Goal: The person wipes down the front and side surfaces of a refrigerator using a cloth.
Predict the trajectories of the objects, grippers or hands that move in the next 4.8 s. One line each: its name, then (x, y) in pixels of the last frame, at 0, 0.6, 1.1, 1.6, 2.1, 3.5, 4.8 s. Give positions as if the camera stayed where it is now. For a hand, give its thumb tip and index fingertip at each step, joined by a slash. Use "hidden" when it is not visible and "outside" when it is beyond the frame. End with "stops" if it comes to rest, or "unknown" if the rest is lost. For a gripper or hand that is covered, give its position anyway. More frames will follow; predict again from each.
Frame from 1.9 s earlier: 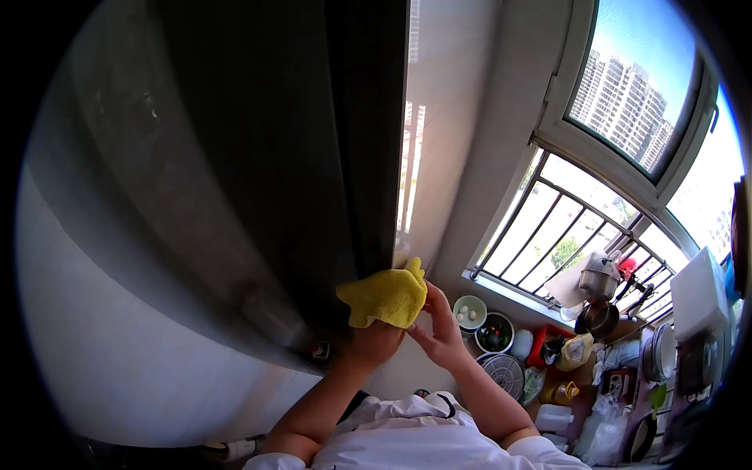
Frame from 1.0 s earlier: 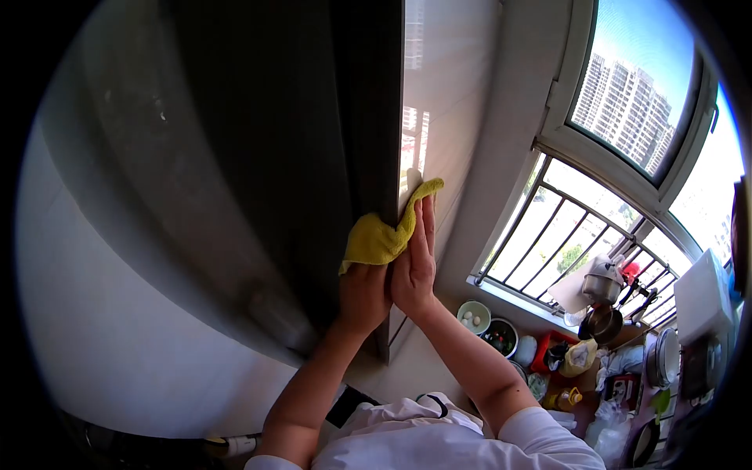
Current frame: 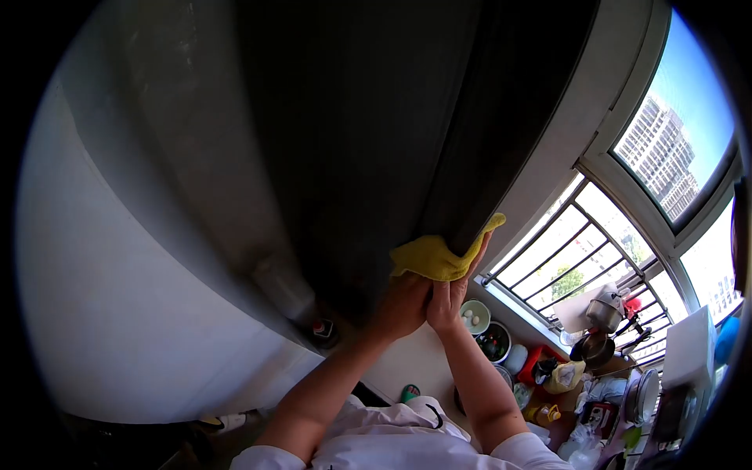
yellow and pink cleaning cloth: (434, 258) (418, 292) (371, 239) (364, 258) (362, 281) (346, 278) (304, 201)
left hand: (435, 293)/(437, 276) (410, 317)/(410, 300) (386, 257)/(373, 235) (378, 267)/(361, 255) (380, 287)/(362, 273) (359, 277)/(343, 264) (310, 199)/(294, 186)
right hand: (437, 270)/(484, 237) (416, 302)/(449, 279) (420, 314)/(444, 288) (424, 283)/(466, 264) (406, 302)/(440, 290) (412, 301)/(429, 298) (412, 304)/(429, 298)

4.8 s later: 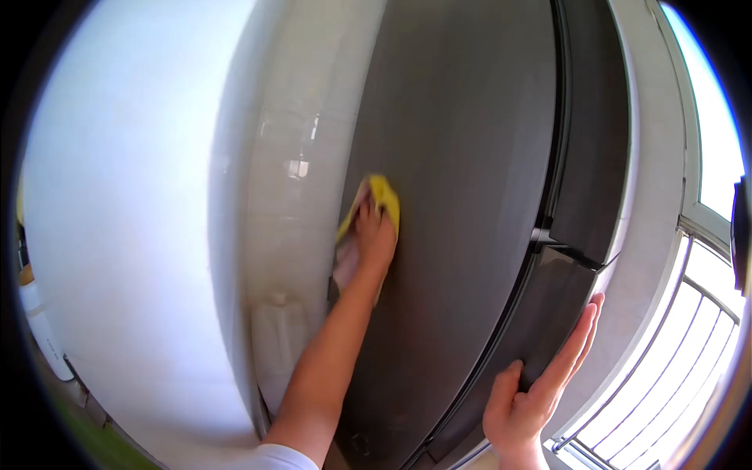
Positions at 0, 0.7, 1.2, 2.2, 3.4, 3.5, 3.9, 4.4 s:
yellow and pink cleaning cloth: (371, 211) (335, 258) (370, 409) (335, 334) (335, 404) (339, 418) (365, 447) (353, 372)
left hand: (381, 206)/(367, 188) (329, 245)/(328, 253) (381, 404)/(363, 386) (338, 324)/(333, 322) (330, 393)/(329, 388) (336, 409)/(334, 405) (380, 444)/(362, 429) (364, 376)/(352, 356)
right hand: (528, 372)/(592, 307) (516, 378)/(581, 312) (518, 369)/(576, 315) (521, 369)/(569, 313) (518, 382)/(578, 342) (518, 382)/(578, 342) (523, 366)/(563, 343) (516, 361)/(568, 325)

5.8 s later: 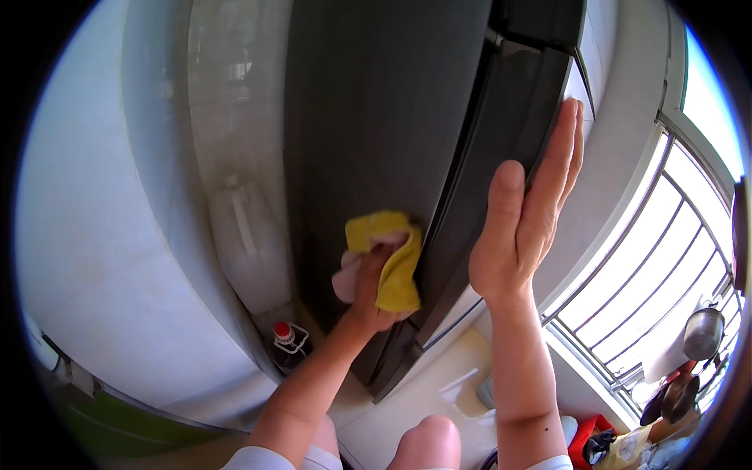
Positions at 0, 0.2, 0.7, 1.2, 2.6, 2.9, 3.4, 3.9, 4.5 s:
yellow and pink cleaning cloth: (382, 253) (397, 201) (374, 348) (478, 371) (485, 291) (597, 136) (589, 144) (586, 146) (579, 154)
left hand: (413, 283)/(405, 243) (442, 243)/(432, 188) (383, 355)/(383, 326) (466, 395)/(488, 344) (441, 330)/(424, 291) (442, 332)/(414, 290) (436, 328)/(405, 293) (438, 326)/(410, 292) (436, 324)/(414, 293)
right hand: (509, 164)/(569, 106) (543, 186)/(572, 105) (510, 249)/(539, 167) (462, 374)/(486, 352) (441, 323)/(449, 288) (558, 156)/(582, 108) (557, 149)/(581, 117) (553, 152)/(586, 113) (551, 171)/(587, 119)

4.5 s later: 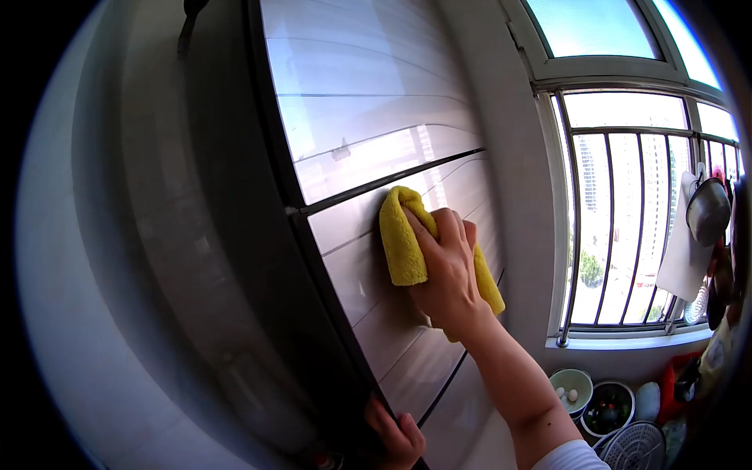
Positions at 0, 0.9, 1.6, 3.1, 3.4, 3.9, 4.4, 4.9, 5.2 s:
yellow and pink cleaning cloth: (414, 241) (430, 231) (413, 248) (368, 247) (358, 209) (361, 204) (355, 202) (358, 161) (377, 207)
right hand: (403, 269)/(397, 211) (427, 200)/(422, 179) (419, 216)/(414, 195) (365, 213)/(362, 192) (347, 149)/(348, 130) (349, 143)/(340, 125) (338, 141)/(326, 121) (347, 92)/(336, 76) (364, 144)/(359, 127)

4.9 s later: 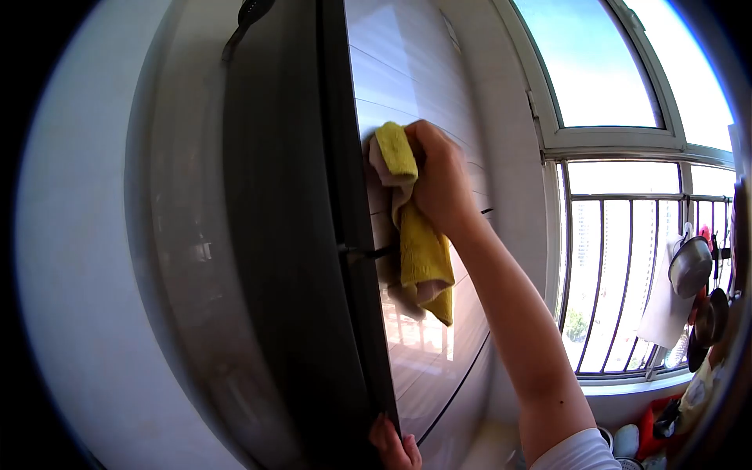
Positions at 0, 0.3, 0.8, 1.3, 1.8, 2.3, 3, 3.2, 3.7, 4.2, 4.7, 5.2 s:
yellow and pink cleaning cloth: (411, 217) (419, 256) (433, 218) (434, 196) (428, 199) (404, 261) (443, 260) (410, 237) (400, 255) (399, 346) (434, 288) (436, 282)
right hand: (411, 160)/(404, 145) (415, 204)/(415, 190) (425, 165)/(426, 155) (430, 152)/(431, 139) (421, 147)/(421, 137) (395, 220)/(398, 204) (437, 207)/(443, 197) (414, 212)/(419, 198) (399, 210)/(401, 189) (395, 329)/(400, 313) (413, 300)/(416, 258) (424, 284)/(427, 250)

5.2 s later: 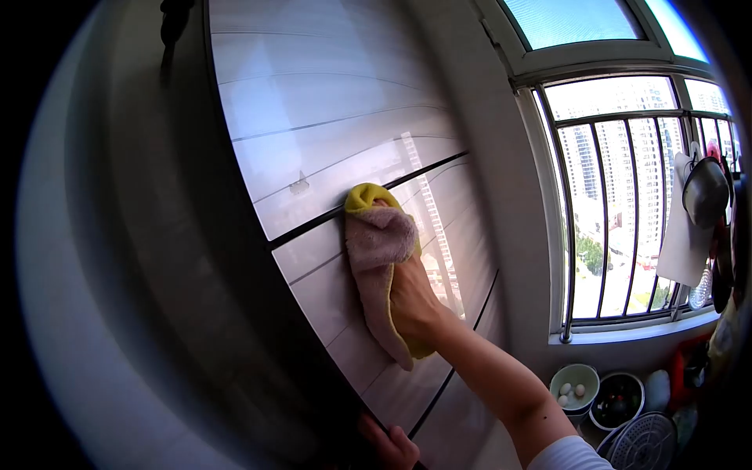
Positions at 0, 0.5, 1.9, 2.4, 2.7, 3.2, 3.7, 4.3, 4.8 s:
yellow and pink cleaning cloth: (378, 258) (344, 289) (457, 236) (426, 249) (469, 201) (447, 350) (480, 322) (446, 417) (481, 328)
left hand: (397, 427)/(364, 412) (397, 426)/(365, 412) (392, 431)/(358, 421) (390, 433)/(353, 424) (389, 436)/(353, 427) (391, 431)/(353, 419) (396, 426)/(351, 419) (383, 433)/(342, 429) (392, 430)/(348, 423)
right hand: (363, 263)/(361, 221) (357, 271)/(352, 236) (439, 225)/(445, 201) (421, 250)/(419, 212) (461, 189)/(463, 174) (426, 369)/(426, 335) (471, 322)/(478, 301) (432, 436)/(430, 416) (471, 316)/(476, 305)

